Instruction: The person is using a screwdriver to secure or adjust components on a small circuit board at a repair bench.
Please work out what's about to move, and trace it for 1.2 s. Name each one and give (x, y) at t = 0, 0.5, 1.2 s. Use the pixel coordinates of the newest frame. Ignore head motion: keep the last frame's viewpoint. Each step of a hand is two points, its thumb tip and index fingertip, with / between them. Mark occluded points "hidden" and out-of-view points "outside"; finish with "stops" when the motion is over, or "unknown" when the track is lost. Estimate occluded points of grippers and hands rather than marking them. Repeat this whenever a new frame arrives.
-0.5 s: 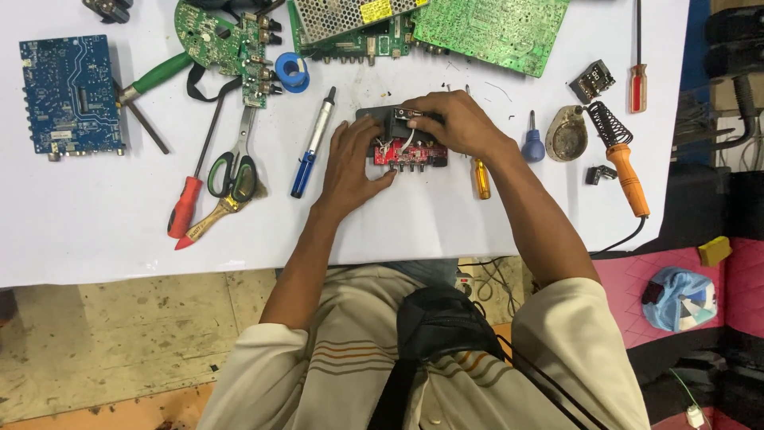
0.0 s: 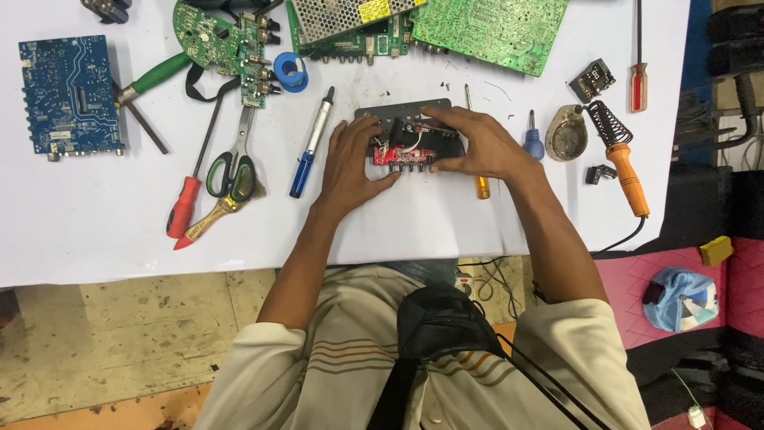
right hand: (436, 170)/(423, 114) (427, 140)/(422, 109) (614, 178)/(622, 182)

